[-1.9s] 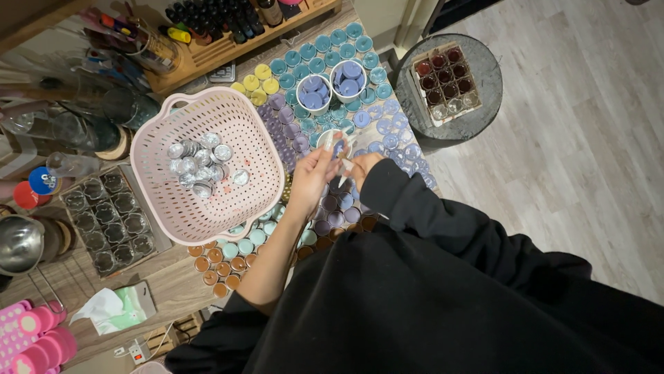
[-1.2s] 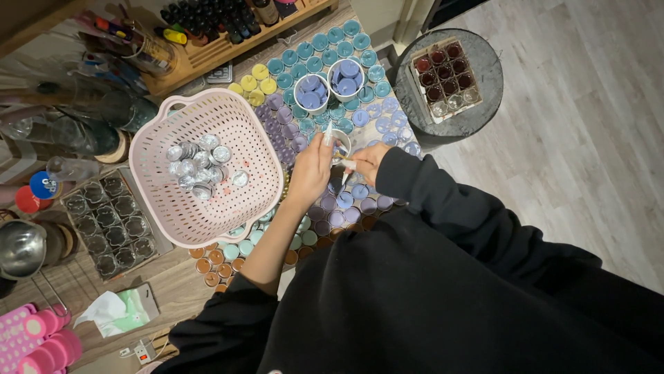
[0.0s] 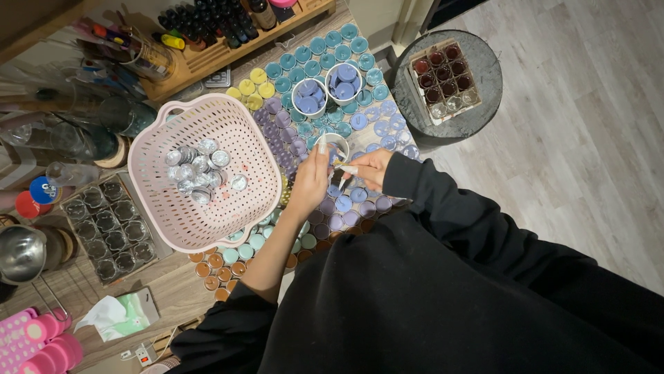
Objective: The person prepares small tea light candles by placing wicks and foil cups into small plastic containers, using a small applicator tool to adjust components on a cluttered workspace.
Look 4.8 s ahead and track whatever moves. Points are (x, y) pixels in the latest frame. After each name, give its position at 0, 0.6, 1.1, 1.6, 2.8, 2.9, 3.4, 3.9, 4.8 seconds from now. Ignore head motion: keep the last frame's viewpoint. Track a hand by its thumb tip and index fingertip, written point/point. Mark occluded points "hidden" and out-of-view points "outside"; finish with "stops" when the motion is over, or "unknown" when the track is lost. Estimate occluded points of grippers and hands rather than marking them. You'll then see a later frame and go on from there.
small yellow-handled metal tool: (341, 166) (342, 163) (348, 155) (342, 165) (355, 156) (354, 156) (385, 176) (386, 188) (388, 205)
blue tea light in foil cup: (331, 158) (330, 155) (313, 158) (320, 159) (267, 174) (236, 174) hidden hidden hidden
left hand: (323, 149)/(331, 150) (315, 144)/(326, 151) (295, 147)/(307, 149) (306, 151)/(329, 150) (252, 174)/(267, 175) (219, 174)/(239, 178) (254, 172)/(241, 161) (313, 184)/(311, 181) (332, 203)/(328, 198)
right hand: (353, 171)/(346, 181) (353, 170)/(343, 177) (361, 162)/(361, 157) (353, 168)/(350, 162) (369, 165)/(367, 158) (367, 166)/(366, 158) (386, 179)/(388, 176) (385, 191)/(391, 187) (390, 205)/(391, 217)

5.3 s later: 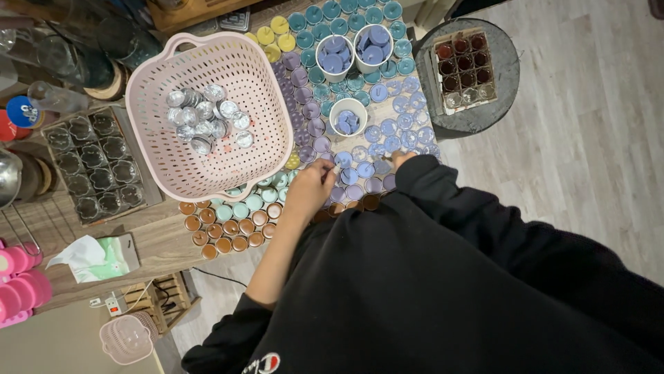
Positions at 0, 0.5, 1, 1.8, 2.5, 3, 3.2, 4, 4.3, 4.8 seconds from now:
small yellow-handled metal tool: (388, 158) (385, 162) (381, 164) (382, 170) (398, 142) (366, 122) (367, 120) (365, 117) stops
blue tea light in foil cup: (365, 169) (365, 169) (365, 169) (365, 167) (365, 159) (365, 143) (367, 145) (353, 131) stops
left hand: (334, 174)/(329, 167) (331, 175)/(328, 169) (331, 174)/(327, 168) (360, 187)/(357, 156) (361, 167)/(353, 156) (366, 159)/(360, 138) (368, 163)/(359, 132) (341, 121)/(352, 124) (341, 124)/(353, 130) (343, 121)/(357, 136)
right hand: (397, 168)/(398, 159) (389, 169)/(391, 174) (397, 173)/(396, 164) (391, 175)/(394, 180) (404, 159)/(404, 164) (373, 138)/(373, 150) (374, 137)/(372, 146) (366, 131)/(364, 135) (369, 132)/(365, 141) (369, 130)/(367, 142)

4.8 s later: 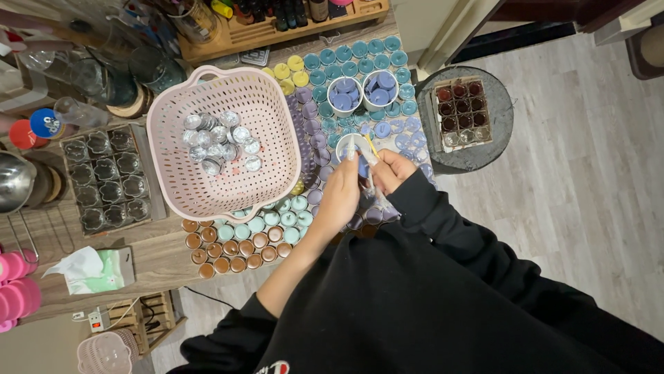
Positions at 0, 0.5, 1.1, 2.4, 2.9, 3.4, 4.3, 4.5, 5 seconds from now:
small yellow-handled metal tool: (371, 146) (370, 157) (371, 168) (372, 154) (366, 169) (358, 168) (351, 165) (352, 162) (367, 157)
blue tea light in foil cup: (363, 167) (357, 165) (335, 156) (350, 153) (352, 159) (349, 156) (345, 161) (343, 158) (341, 158)
left hand: (350, 154)/(362, 168) (347, 157)/(356, 174) (322, 146)/(345, 138) (336, 153)/(355, 155) (340, 154)/(354, 144) (341, 155)/(353, 147) (340, 148)/(339, 150) (335, 145)/(339, 162) (338, 146)/(339, 135)
right hand: (374, 163)/(372, 174) (370, 170)/(365, 176) (378, 179)/(375, 171) (379, 164)/(376, 164) (372, 184)/(377, 185) (369, 185)/(371, 186) (360, 170)/(354, 182) (360, 172)/(354, 183) (379, 168)/(375, 163)

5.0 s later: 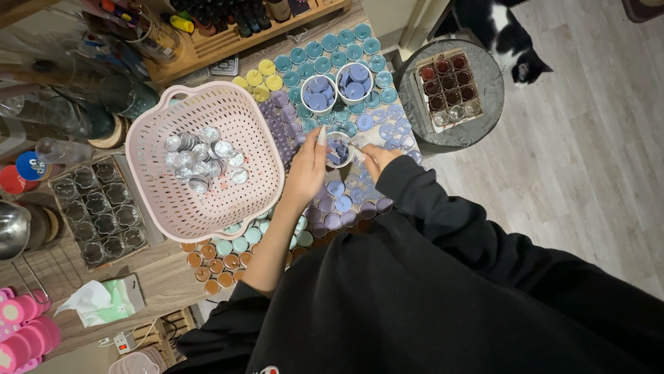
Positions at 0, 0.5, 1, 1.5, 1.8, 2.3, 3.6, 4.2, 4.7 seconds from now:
small yellow-handled metal tool: (353, 149) (357, 149) (340, 156) (343, 157) (345, 158) (352, 147) hidden hidden (366, 194)
blue tea light in foil cup: (326, 154) (330, 153) (329, 155) (335, 153) (335, 151) (311, 153) hidden hidden hidden
left hand: (321, 142)/(321, 130) (324, 139)/(323, 127) (318, 142)/(335, 140) (325, 144)/(329, 146) (323, 141)/(324, 145) (294, 143)/(318, 144) (322, 200)/(317, 186) (325, 220)/(317, 201) (320, 219)/(312, 200)
right hand: (366, 159)/(362, 154) (368, 157)/(366, 146) (354, 166)/(346, 155) (358, 168)/(345, 157) (360, 170)/(347, 155) (365, 160)/(356, 146) (381, 194)/(377, 185) (369, 202)/(373, 201) (370, 198)/(369, 202)

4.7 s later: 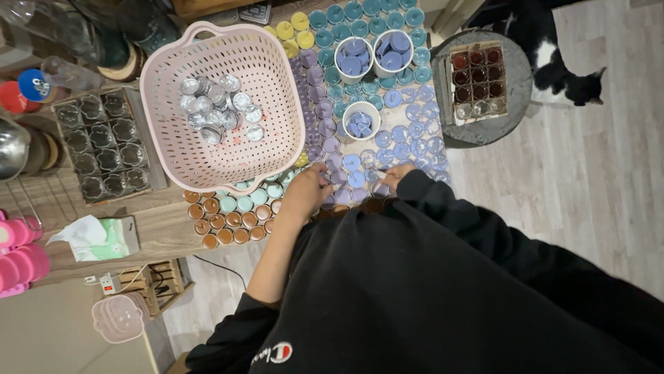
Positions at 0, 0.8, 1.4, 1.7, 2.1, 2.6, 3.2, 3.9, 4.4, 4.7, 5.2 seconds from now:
small yellow-handled metal tool: (378, 173) (377, 181) (392, 164) (394, 165) (408, 161) (376, 139) (385, 122) (365, 116) (388, 130) (388, 169) (384, 172)
blue tea light in foil cup: (352, 162) (352, 162) (353, 162) (351, 164) (368, 151) (376, 154) (375, 138) (299, 128) hidden hidden hidden
left hand: (331, 189)/(325, 169) (323, 189)/(316, 169) (352, 172)/(345, 149) (352, 176)/(348, 155) (354, 147)/(365, 145) (356, 139)/(375, 143) (367, 131)/(372, 134) (312, 136)/(291, 108) (183, 99)/(175, 91) (260, 122)/(241, 113) (339, 180)/(334, 164)
right hand: (381, 177)/(379, 182) (374, 176)/(366, 186) (396, 175)/(392, 178) (398, 176)/(398, 178) (404, 167)/(411, 155) (385, 153)/(386, 148) (383, 138)/(377, 149) (362, 126)/(369, 120) (393, 143)/(397, 137) (392, 172)/(393, 167) (386, 184)/(389, 178)

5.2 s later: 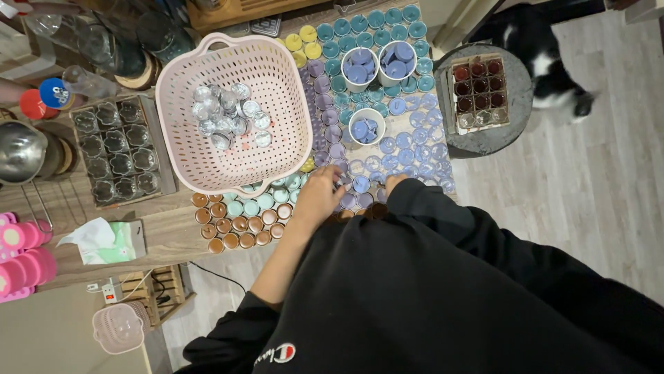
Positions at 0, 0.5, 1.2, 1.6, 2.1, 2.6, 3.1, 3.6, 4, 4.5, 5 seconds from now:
small yellow-handled metal tool: (388, 182) (385, 184) (396, 189) (379, 176) (380, 176) (388, 170) (414, 183) (394, 188) (386, 155) (370, 135) (373, 146)
blue tea light in foil cup: (361, 184) (361, 184) (361, 184) (361, 184) (361, 184) (331, 223) (341, 208) (323, 212) (340, 165) (358, 161) (365, 168)
left hand: (344, 188)/(339, 173) (344, 188)/(338, 173) (338, 189)/(331, 174) (339, 189)/(332, 174) (344, 189)/(337, 173) (336, 190)/(330, 176) (339, 220)/(325, 194) (330, 217)/(319, 206) (333, 169)/(349, 158) (352, 159)/(362, 169) (350, 156)/(370, 159)
right hand: (389, 194)/(392, 188) (387, 190)/(385, 195) (385, 187)/(384, 191) (388, 183)/(387, 180) (392, 182)/(388, 175) (399, 177)/(401, 178) (422, 193)/(425, 192) (404, 193)/(404, 188) (389, 163)/(387, 162) (369, 143)/(371, 150) (373, 161)/(369, 162)

